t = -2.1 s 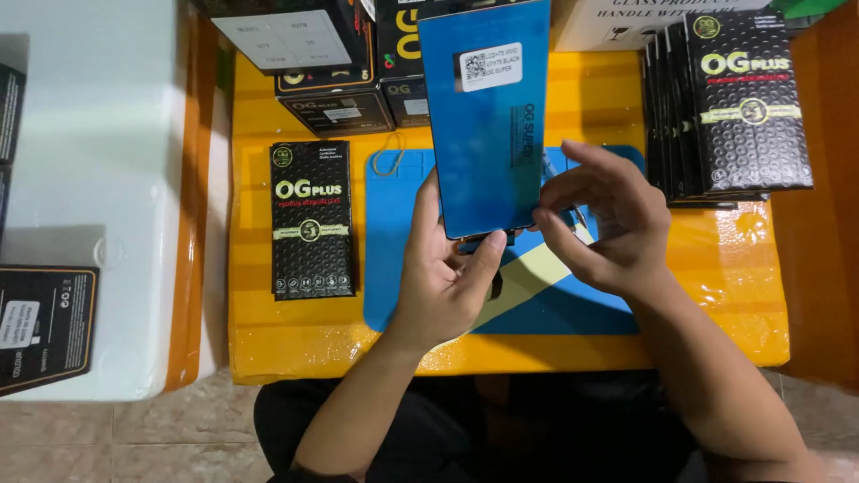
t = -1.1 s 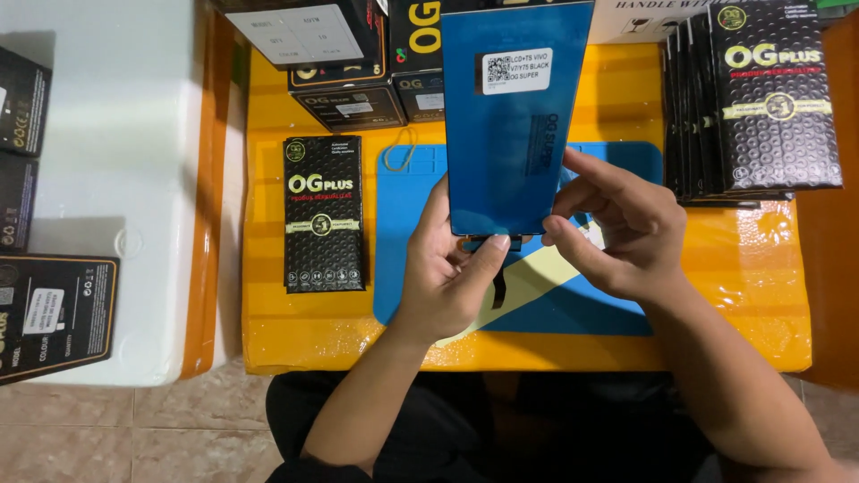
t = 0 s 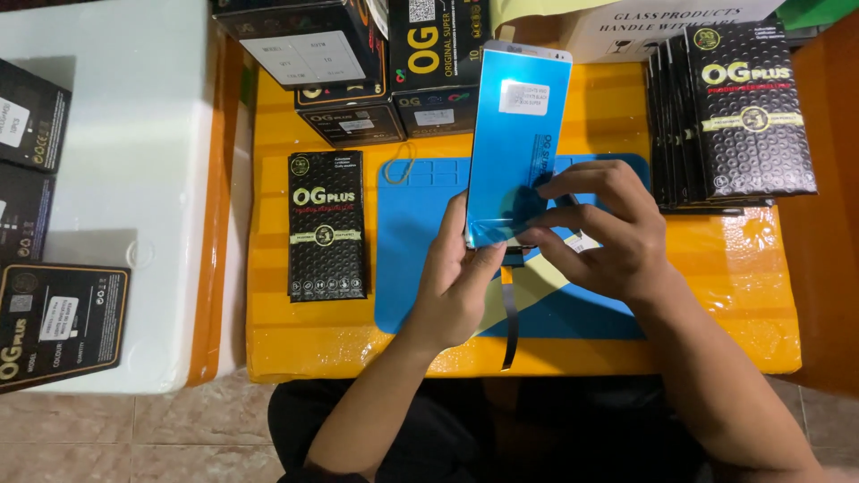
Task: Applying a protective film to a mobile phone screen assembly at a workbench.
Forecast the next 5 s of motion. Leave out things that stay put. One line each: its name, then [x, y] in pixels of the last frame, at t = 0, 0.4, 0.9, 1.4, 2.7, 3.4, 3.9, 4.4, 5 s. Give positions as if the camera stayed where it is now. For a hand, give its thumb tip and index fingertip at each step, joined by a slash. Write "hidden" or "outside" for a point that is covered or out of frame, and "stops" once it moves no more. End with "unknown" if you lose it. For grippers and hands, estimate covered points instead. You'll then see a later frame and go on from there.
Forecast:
phone screen assembly with blue film: [514, 145] [508, 149] [504, 156] [497, 163] [502, 171] [482, 192] [480, 190] [487, 162] [506, 145]
left hand: [503, 237]/[503, 179] [522, 247]/[508, 187] [537, 260]/[510, 191] [544, 257]/[507, 190] [556, 283]/[507, 200] [577, 297]/[487, 207] [574, 288]/[485, 201] [535, 264]/[493, 193] [486, 241]/[492, 188]
right hand: [526, 228]/[534, 227] [540, 215]/[541, 217] [550, 210]/[546, 212] [551, 180]/[543, 184] [570, 195]/[555, 196] [539, 173]/[522, 177] [539, 173]/[520, 171] [544, 223]/[542, 220] [518, 234]/[526, 230]

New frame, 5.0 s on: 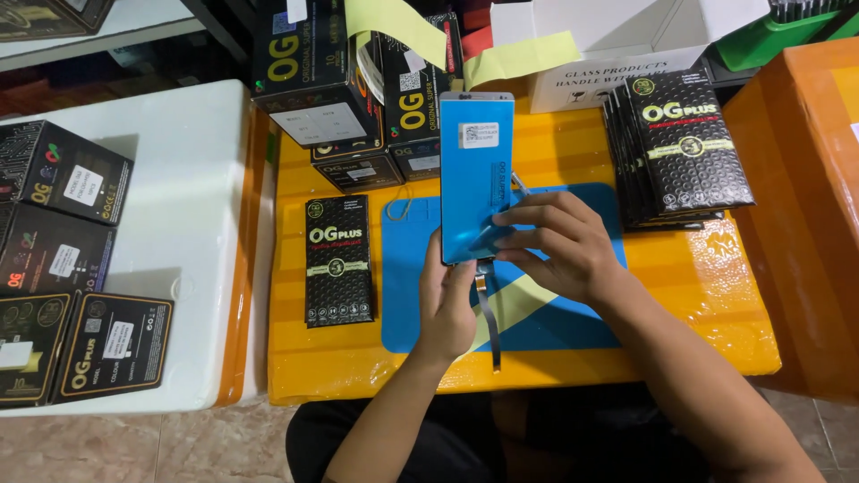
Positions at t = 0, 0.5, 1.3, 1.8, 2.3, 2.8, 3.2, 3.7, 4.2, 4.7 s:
phone screen assembly with blue film: [476, 178] [504, 181] [514, 222] [523, 235] [526, 254] [520, 249] [505, 215] [514, 230] stops
left hand: [467, 255]/[469, 213] [470, 264]/[482, 233] [492, 249]/[502, 208] [512, 279]/[505, 226] [541, 307]/[535, 228] [537, 309]/[518, 222] [497, 262]/[459, 201] [519, 292]/[484, 200] [530, 296]/[485, 205] [530, 269]/[493, 193]
right hand: [494, 250]/[499, 245] [526, 225]/[527, 227] [553, 190]/[549, 195] [558, 175]/[556, 183] [557, 181]/[552, 181] [552, 184]/[548, 187] [559, 176]/[553, 178] [556, 175]/[555, 178] [551, 173]/[548, 175] [551, 179]/[548, 178]

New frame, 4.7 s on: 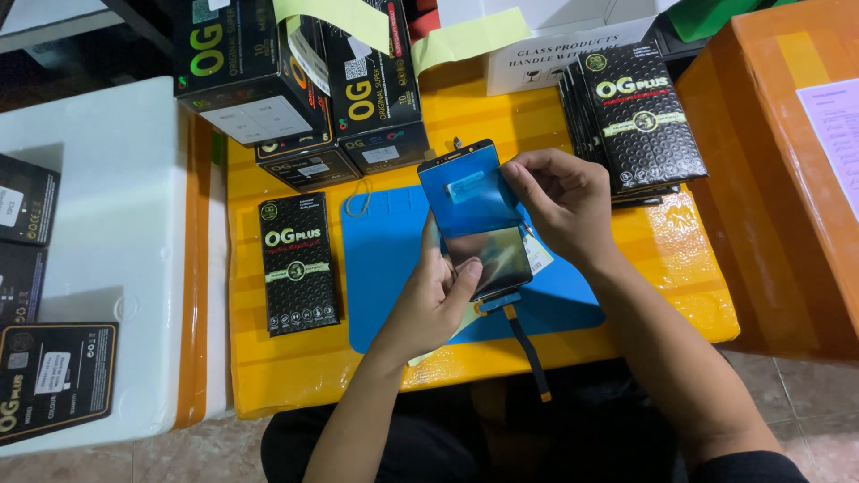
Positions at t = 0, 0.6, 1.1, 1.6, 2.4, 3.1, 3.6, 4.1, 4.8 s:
phone screen assembly with blue film: [476, 220] [477, 224] [399, 205] [396, 203] [411, 200] [424, 205] [432, 208] [434, 211] [437, 215]
left hand: [490, 260]/[448, 183] [499, 296]/[438, 199] [451, 255]/[388, 202] [410, 235]/[386, 194] [420, 239]/[405, 196] [431, 232]/[414, 189] [440, 236]/[421, 195] [436, 231]/[421, 193] [424, 240]/[426, 203]
right hand: [507, 165]/[504, 164] [528, 173]/[504, 160] [483, 255]/[437, 220] [446, 276]/[439, 233] [474, 248]/[444, 219] [438, 275]/[439, 238] [431, 282]/[419, 217] [439, 315]/[424, 225] [451, 295]/[433, 246]

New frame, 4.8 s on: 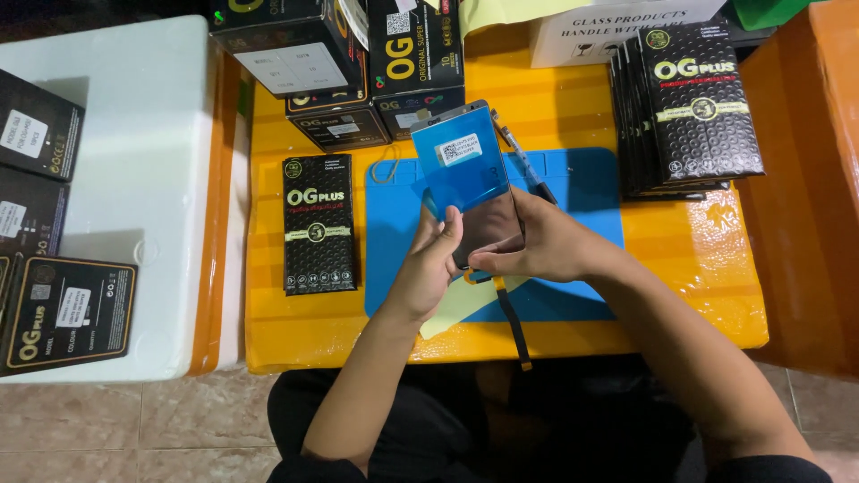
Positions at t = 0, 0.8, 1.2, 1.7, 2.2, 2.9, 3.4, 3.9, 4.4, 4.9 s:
phone screen assembly with blue film: [470, 185] [458, 176] [490, 192] [511, 206] [484, 215] [470, 207] [469, 209] [468, 209] [464, 208] [458, 207]
yellow label backing strip: [470, 297] [470, 297] [470, 297] [470, 297] [470, 297] [470, 297] [470, 297] [470, 297] [496, 336] [557, 328]
small white barcode sticker: hidden hidden hidden [567, 232] [562, 237] [557, 242] [560, 242] [553, 235] [548, 272] [555, 277]
left hand: [455, 210]/[459, 172] [457, 205]/[437, 155] [506, 240]/[472, 166] [532, 259]/[511, 194] [479, 221]/[480, 192] [467, 215]/[463, 172] [471, 215]/[466, 176] [478, 220]/[467, 172] [458, 205]/[461, 172] [456, 205]/[455, 168]
right hand: [475, 270]/[461, 218] [484, 230]/[483, 158] [508, 190]/[521, 176] [542, 165]/[554, 167] [509, 225]/[515, 198] [572, 250]/[575, 234] [568, 249]/[572, 237] [557, 255]/[555, 250] [564, 302]/[562, 292] [557, 300]/[568, 298]

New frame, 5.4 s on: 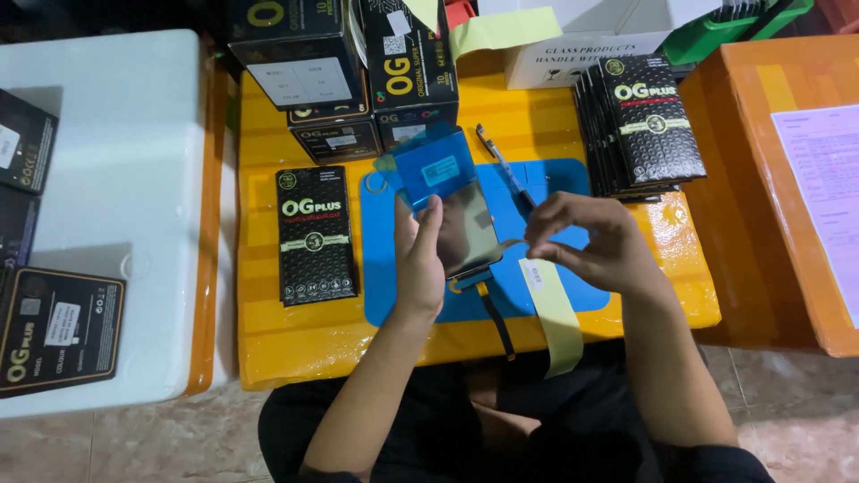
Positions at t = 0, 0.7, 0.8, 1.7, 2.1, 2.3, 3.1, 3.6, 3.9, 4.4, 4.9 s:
small white barcode sticker: [514, 244] [452, 204] [456, 207] [473, 210] [451, 205] [453, 203] [458, 196] stops
black and clear pen: [507, 174] [507, 174] [507, 174] [507, 174] [507, 174] [522, 169] [584, 216] [584, 217] [575, 220] stops
left hand: [436, 197]/[423, 163] [452, 192]/[421, 156] [460, 193]/[430, 157] [464, 207]/[428, 167] [433, 195]/[410, 158] [432, 192]/[412, 159] [447, 196]/[425, 170] [454, 209]/[437, 186] stops
right hand: [520, 261]/[524, 252] [456, 199]/[462, 193] [455, 202]/[465, 195] [454, 227]/[469, 187] [513, 171]/[505, 167] [524, 203]/[533, 176] [481, 208]/[496, 199] [480, 190]/[501, 202] [486, 185]/[501, 198] [482, 185]/[495, 201] [487, 180]/[500, 197]

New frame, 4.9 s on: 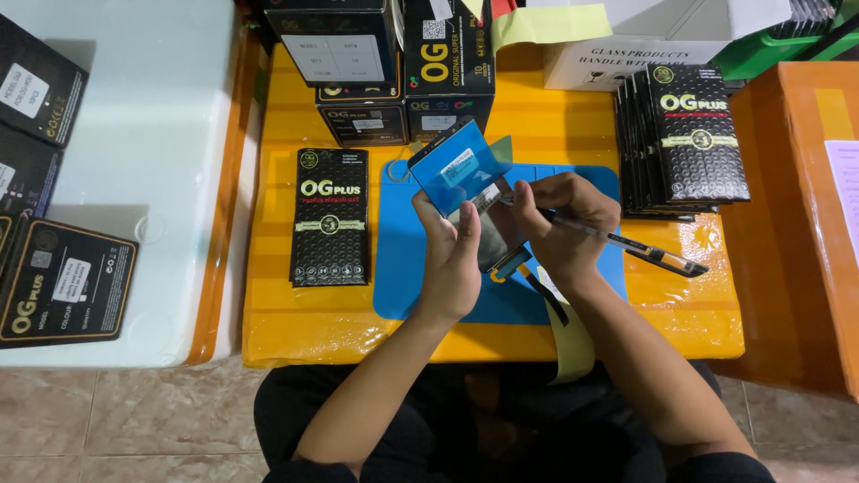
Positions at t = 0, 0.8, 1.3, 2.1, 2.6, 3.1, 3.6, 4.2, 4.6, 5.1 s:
phone screen assembly with blue film: [470, 196] [469, 197] [469, 197] [478, 191] [470, 191] [465, 190] [518, 180] [512, 198] [504, 214] [453, 175]
black and clear pen: [607, 237] [605, 241] [605, 243] [624, 157] [546, 187] [527, 166] [527, 166] [527, 166] [527, 166] hidden
left hand: [473, 205]/[462, 180] [471, 212]/[459, 189] [472, 206]/[458, 180] [449, 207]/[446, 175] [449, 202]/[415, 175] [448, 204]/[424, 169] [480, 212]/[470, 164] [510, 230]/[535, 239] [528, 241]/[534, 232] [391, 193]/[393, 181]
right hand: [515, 181]/[525, 200] [513, 181]/[524, 204] [516, 179]/[525, 206] [582, 136]/[572, 177] [538, 168]/[546, 155] [531, 236]/[503, 183] [529, 198]/[510, 174] [530, 189]/[512, 204] [518, 194]/[493, 216] [517, 187]/[511, 162]

